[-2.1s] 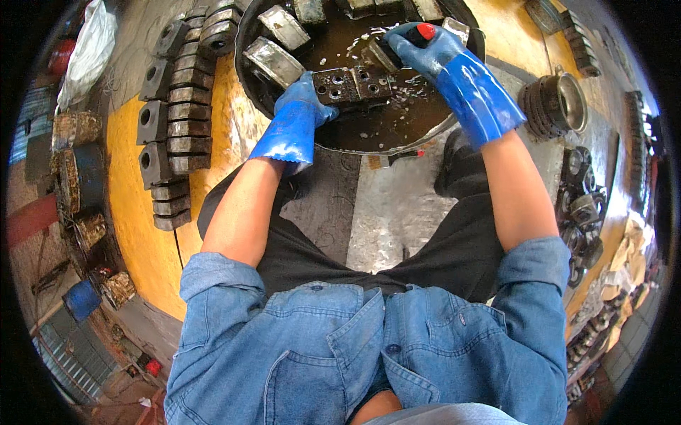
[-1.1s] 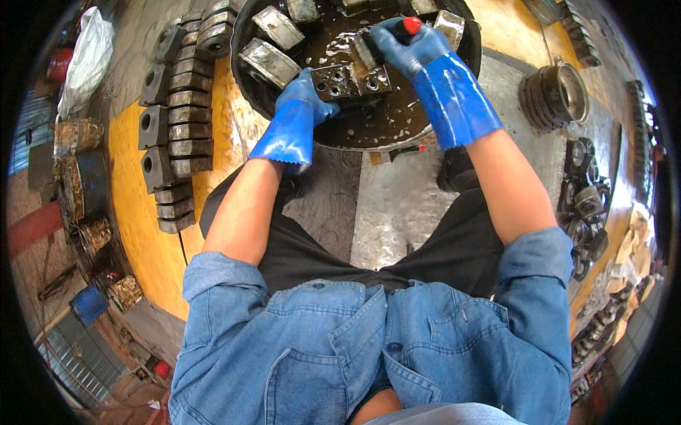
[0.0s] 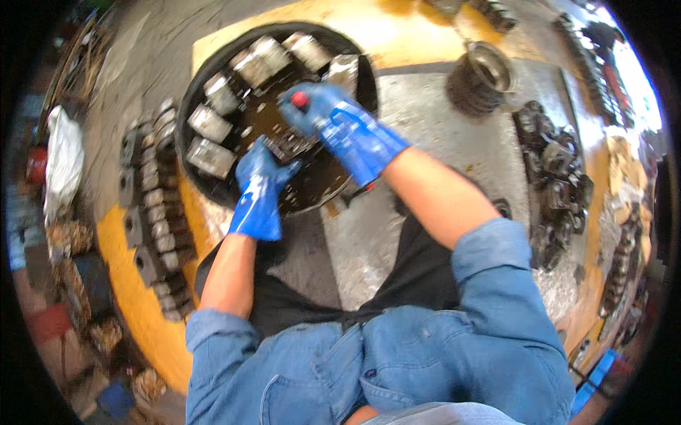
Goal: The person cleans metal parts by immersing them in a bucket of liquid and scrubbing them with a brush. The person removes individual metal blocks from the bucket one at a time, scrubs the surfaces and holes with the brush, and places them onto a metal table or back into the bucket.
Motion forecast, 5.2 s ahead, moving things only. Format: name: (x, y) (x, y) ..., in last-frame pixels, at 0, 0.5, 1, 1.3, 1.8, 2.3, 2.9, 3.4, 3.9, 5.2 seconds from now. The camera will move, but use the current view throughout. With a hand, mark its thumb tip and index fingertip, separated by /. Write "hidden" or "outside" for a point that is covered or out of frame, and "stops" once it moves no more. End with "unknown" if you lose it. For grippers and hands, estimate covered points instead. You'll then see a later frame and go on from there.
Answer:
scrub brush with red-tipped handle: (297, 107) (271, 128) (268, 102) (270, 90) (276, 95) (282, 91) (317, 74) (300, 77) (314, 72) (315, 71)
metal bearing block with bolt holes: (292, 143) hidden hidden hidden (286, 154) (282, 150) (282, 141) (268, 137) (295, 143) (272, 153)
left hand: (293, 158)/(269, 145) (298, 159)/(279, 137) (303, 146)/(291, 128) (303, 146)/(295, 130) (306, 176)/(295, 153) (314, 159)/(313, 143) (260, 122)/(261, 112) (261, 133)/(265, 133) (279, 143)/(281, 148) (258, 159)/(254, 159)
right hand: (283, 110)/(288, 107) (272, 136)/(264, 118) (273, 111)/(272, 101) (276, 103)/(277, 92) (280, 106)/(281, 95) (290, 96)/(287, 84) (308, 78)/(307, 65) (296, 79)/(295, 69) (303, 76)/(303, 66) (309, 75)/(318, 77)

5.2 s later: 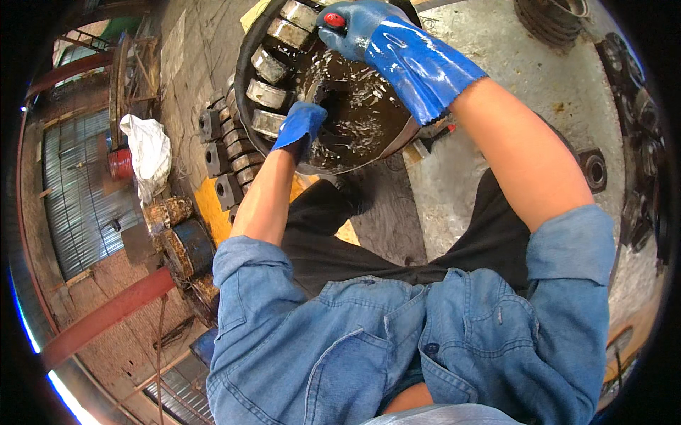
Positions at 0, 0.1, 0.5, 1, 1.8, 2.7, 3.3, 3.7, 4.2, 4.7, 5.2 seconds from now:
scrub brush with red-tipped handle: (334, 22) (336, 23) (356, 70) (354, 97) (344, 99) (338, 101) (335, 114) (357, 97) (344, 92) (341, 96) (358, 73)
metal bearing block with bolt holes: (333, 106) (330, 108) (324, 112) (322, 113) (325, 111) (322, 114) (323, 111) (328, 111) (317, 109) (315, 108) (324, 99)
left hand: (319, 115)/(316, 115) (317, 118)/(313, 121) (305, 108)/(319, 108) (295, 110)/(315, 112) (308, 116)/(319, 113) (304, 116)/(315, 114) (298, 110)/(316, 105) (297, 112)/(312, 108) (298, 110)/(313, 102) (319, 118)/(311, 97) (321, 112)/(317, 90)
right hand: (327, 28)/(340, 27) (329, 34)/(341, 33) (358, 52)/(372, 72) (353, 95)/(352, 95) (343, 87)/(334, 97) (330, 99)/(329, 105) (345, 123)/(324, 115) (351, 88)/(351, 88) (337, 91)/(334, 93) (342, 103)/(336, 99) (350, 84)/(356, 84)

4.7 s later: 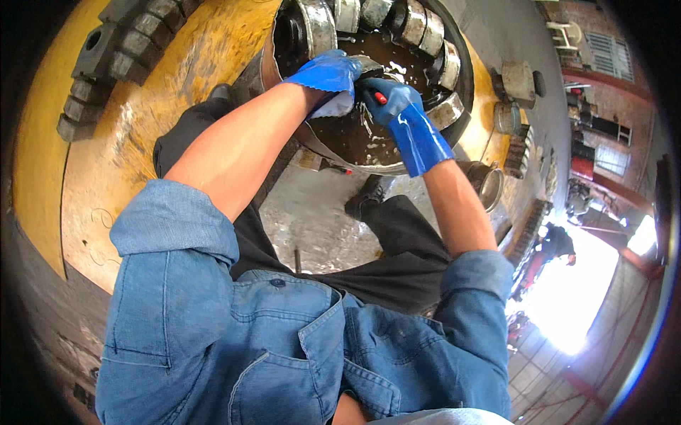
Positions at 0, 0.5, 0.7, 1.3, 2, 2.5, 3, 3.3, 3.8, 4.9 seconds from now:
scrub brush with red-tipped handle: (375, 96) (395, 100) (383, 107) (388, 99) (391, 99) (389, 118) (412, 139) (405, 135) (406, 132) (388, 114)
metal bearing block with bolt holes: (360, 76) (366, 79) (366, 78) (365, 77) (370, 81) (368, 86) (383, 108) (368, 113) (383, 129) (369, 16)
left hand: (353, 85)/(369, 68) (351, 80)/(372, 68) (349, 81)/(374, 66) (345, 87)/(375, 69) (357, 81)/(375, 73) (362, 102)/(354, 75) (376, 133)/(376, 83) (391, 99)/(369, 81) (403, 102)/(390, 104) outside
right hand: (369, 98)/(366, 88) (382, 96)/(378, 97) (381, 111)/(375, 94) (369, 95)/(364, 98) (375, 99)/(373, 97) (375, 116)/(375, 109) (396, 130)/(393, 127) (396, 131)/(395, 130) (401, 132)/(403, 134) (385, 110)/(388, 99)

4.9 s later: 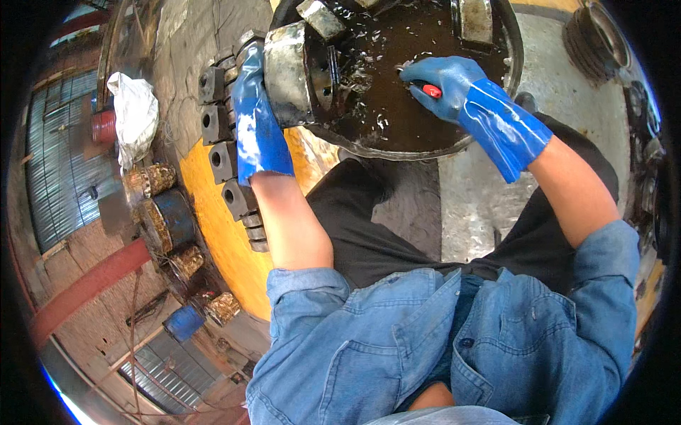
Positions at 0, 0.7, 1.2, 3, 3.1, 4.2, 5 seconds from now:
scrub brush with red-tipped handle: (422, 86) (360, 92) (361, 61) (362, 91) (361, 94) (356, 69) (350, 54)
left hand: (224, 64)/(262, 50) (251, 65)/(280, 53) (259, 67)/(283, 56) (265, 64)/(282, 56) (266, 64)/(282, 56) (257, 51)/(276, 56) unknown
right hand: (414, 87)/(407, 76) (371, 104)/(353, 92) (353, 73)/(347, 62) (379, 107)/(353, 95) (378, 108)/(351, 97) (355, 77)/(344, 62) (345, 68)/(343, 57)

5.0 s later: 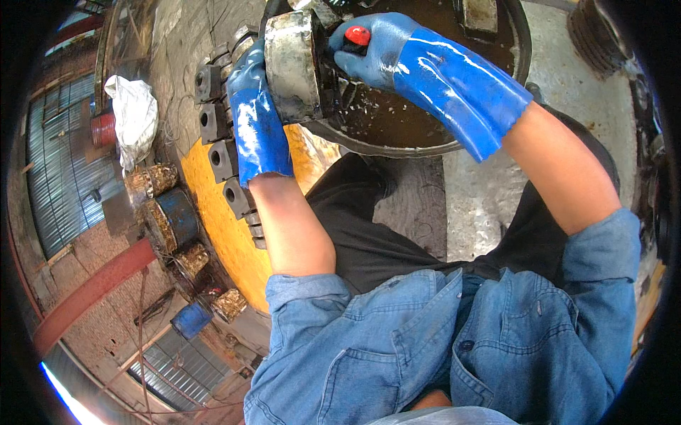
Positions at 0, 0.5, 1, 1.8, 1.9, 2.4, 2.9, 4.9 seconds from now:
scrub brush with red-tipped handle: (347, 45) (351, 62) (350, 102) (351, 90) (363, 79) (350, 85) (393, 64) (375, 113)
right hand: (342, 60)/(339, 48) (354, 81)/(346, 69) (370, 113)/(340, 97) (368, 102)/(345, 87) (374, 96)/(353, 80) (367, 103)/(343, 87) (413, 87)/(386, 56) (395, 123)/(360, 113)

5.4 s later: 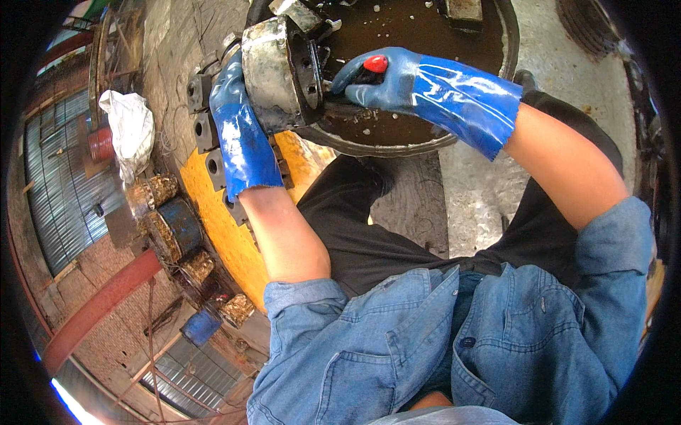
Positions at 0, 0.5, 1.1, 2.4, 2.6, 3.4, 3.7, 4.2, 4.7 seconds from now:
scrub brush with red-tipped handle: (354, 83) (350, 26) (353, 41) (359, 86) (361, 98) (422, 136) hidden hidden hidden
metal bearing block with bolt holes: hidden (278, 74) hidden hidden hidden hidden (284, 62) (290, 57) outside
right hand: (352, 94)/(339, 85) (351, 29)/(346, 26) (354, 25)/(343, 33) (355, 76)/(351, 78) (357, 96)/(357, 93) (362, 116)/(360, 84) (331, 122)/(324, 124) (297, 126)/(287, 113) outside

